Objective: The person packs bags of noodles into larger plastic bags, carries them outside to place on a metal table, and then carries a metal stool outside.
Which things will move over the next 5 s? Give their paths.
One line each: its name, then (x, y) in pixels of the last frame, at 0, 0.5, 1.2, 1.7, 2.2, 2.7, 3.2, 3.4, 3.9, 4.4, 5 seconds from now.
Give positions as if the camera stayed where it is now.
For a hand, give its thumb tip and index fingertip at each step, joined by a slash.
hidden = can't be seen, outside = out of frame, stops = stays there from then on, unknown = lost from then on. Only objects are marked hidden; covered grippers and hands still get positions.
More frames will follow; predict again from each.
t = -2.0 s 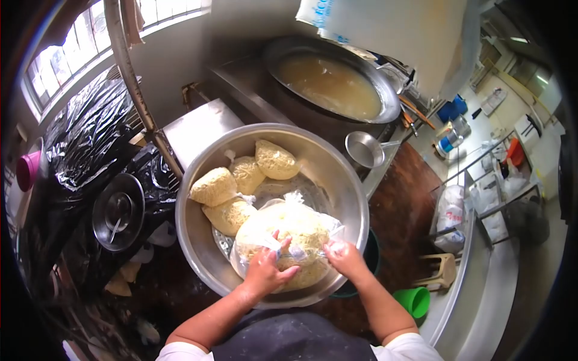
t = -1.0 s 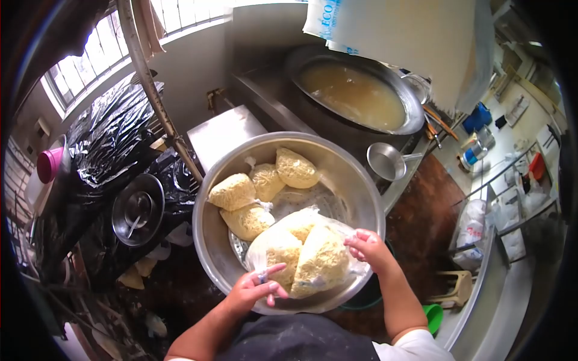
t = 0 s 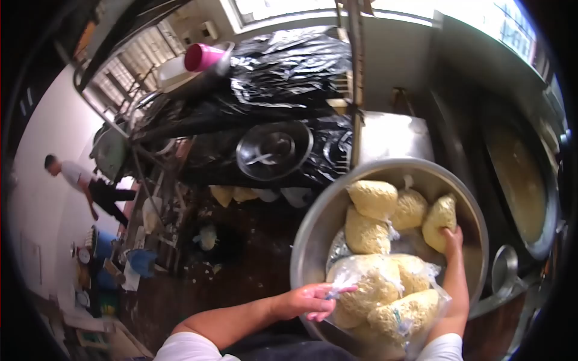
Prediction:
large clear bag of noodle packs: (384, 300) (397, 299) (401, 302) (398, 306) (397, 311) (391, 307) (372, 296) (374, 300) (397, 301) (396, 308) (179, 355)
small bag of yellow noodles: (440, 223) (452, 234) hidden hidden hidden hidden hidden hidden hidden hidden hidden
left hand: (331, 310)/(352, 287) (326, 301)/(351, 287) (371, 320)/(385, 279) (353, 344)/(357, 328) (377, 335)/(390, 319) (361, 331)/(370, 303) (330, 247)/(336, 250) (343, 252)/(348, 260) (365, 255)/(375, 266) (360, 246)/(380, 255) (190, 316)/(200, 312)
right hand: (439, 229)/(443, 221) (465, 242)/(453, 229) (432, 319)/(434, 319) (381, 327)/(386, 329) (395, 313)/(387, 313) (406, 280)/(380, 287) (383, 300)/(380, 304) (393, 312)/(390, 312) (446, 334)/(431, 346) (454, 358)/outside outside

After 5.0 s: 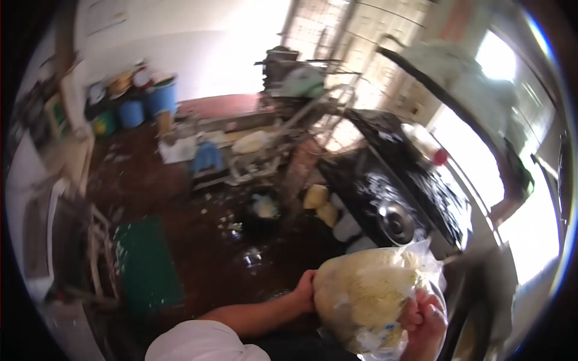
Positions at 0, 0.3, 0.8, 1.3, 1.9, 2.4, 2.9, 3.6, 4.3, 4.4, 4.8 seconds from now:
large clear bag of noodle packs: (375, 300) (213, 247) (122, 167) (89, 128) (114, 92) (144, 74) (182, 62) (234, 56) (279, 54) (285, 55) (306, 57)
left hand: (320, 271)/(338, 276) (188, 244)/(206, 243) (111, 194)/(120, 185) (77, 155)/(85, 150) (98, 112)/(106, 114) (131, 81)/(138, 86) (172, 69)/(177, 72) (225, 61)/(228, 64) (273, 57)/(276, 59) (279, 58)/(281, 60) (300, 61)/(302, 63)
right hand: (435, 305)/(415, 306) (229, 240)/(241, 255) (113, 145)/(121, 150) (86, 112)/(93, 114) (106, 72)/(109, 78) (139, 60)/(140, 63) (180, 50)/(179, 53) (233, 46)/(233, 48) (279, 47)/(279, 49) (286, 48)/(285, 50) (308, 51)/(307, 52)

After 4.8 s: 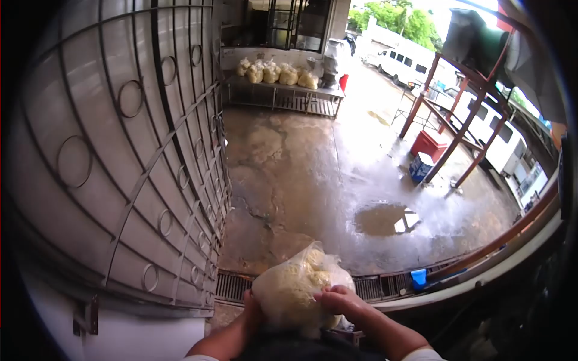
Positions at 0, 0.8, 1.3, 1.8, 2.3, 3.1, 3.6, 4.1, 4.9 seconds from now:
large clear bag of noodle packs: (302, 291) (292, 146) (287, 104) (265, 84) (244, 76) (239, 76) stops
left hand: (254, 286)/(273, 284) (272, 139)/(281, 140) (272, 97)/(278, 98) (252, 80)/(258, 81) (238, 75)/(242, 76) (231, 69)/(229, 73) (237, 66)/(234, 67) (233, 66)/(230, 67) (236, 62)/(233, 63)
right hand: (317, 294)/(326, 304) (292, 121)/(294, 129) (283, 82)/(283, 87) (262, 66)/(262, 69) (245, 59)/(246, 62) (238, 64)/(240, 65) (245, 62)/(247, 62) (244, 60)/(245, 60) (249, 58)/(250, 58)

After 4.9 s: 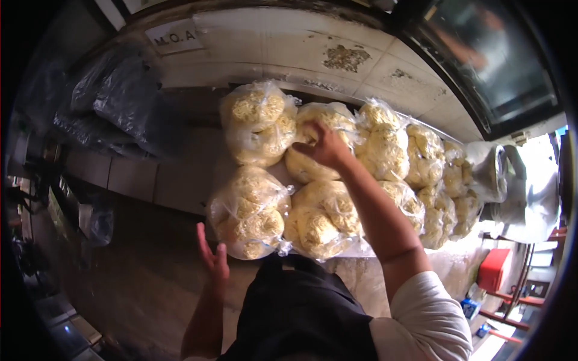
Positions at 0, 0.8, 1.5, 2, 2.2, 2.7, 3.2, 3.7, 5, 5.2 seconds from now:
left hand: (222, 247)/(200, 228) (204, 263)/(196, 260) (223, 281)/(220, 281) (238, 265)/(230, 263) (238, 271)/(229, 270) (294, 280)/(281, 280) (353, 285)/(340, 282) (335, 313)/(326, 316) outside/(402, 356) outside
right hand: (296, 148)/(306, 124) (333, 238)/(345, 195) (392, 211)/(407, 192) (375, 232)/(394, 213) (379, 234)/(396, 214) (433, 233)/(444, 219) (457, 241)/(463, 228) (403, 337)/(403, 335) outside outside

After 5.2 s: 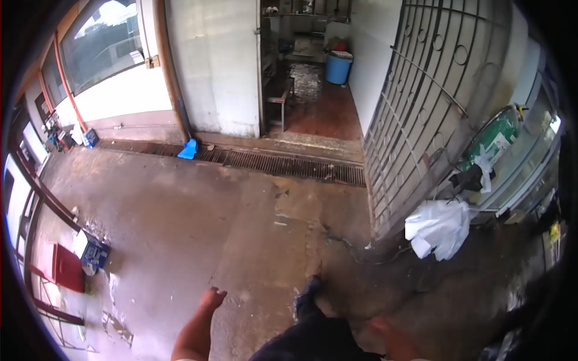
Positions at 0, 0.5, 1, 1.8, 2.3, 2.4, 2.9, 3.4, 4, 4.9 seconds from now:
left hand: (226, 292)/(217, 290) (252, 237)/(249, 245) (298, 115)/(297, 116) (296, 94)/(296, 98) (296, 58)/(295, 62) (298, 60)/(296, 64) (293, 57)/(292, 60) unknown
right hand: (370, 322)/(368, 323) (361, 193)/(363, 199) (356, 138)/(356, 142) (344, 70)/(345, 72) (341, 67)/(343, 70) (339, 63)/(341, 67) (320, 48)/(320, 49) unknown

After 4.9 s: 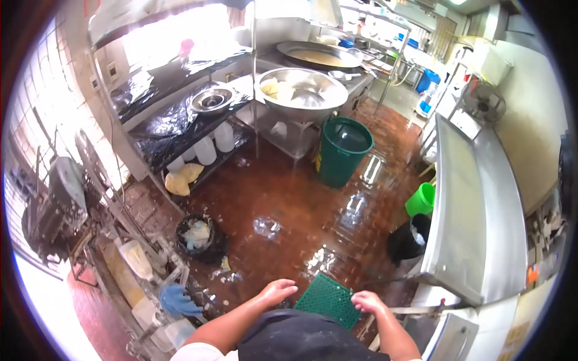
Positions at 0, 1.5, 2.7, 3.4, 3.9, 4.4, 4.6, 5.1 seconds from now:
empty translucent plastic bag: hidden (314, 1) outside (321, 36) (317, 65) (311, 77) (305, 77) (306, 91)
left hand: (295, 289)/(293, 284) (309, 15)/(312, 14) outside (313, 35)/(319, 41) (310, 56)/(317, 62) (308, 70)/(312, 73) (281, 73)/(284, 72) (288, 91)/(285, 93)
right hand: (355, 297)/(355, 298) (313, 12)/(313, 6) (321, 3)/(322, 1) (323, 51)/(325, 55) (330, 65)/(330, 64) (318, 68)/(316, 73) (329, 74)/(330, 79) (314, 85)/(314, 88)

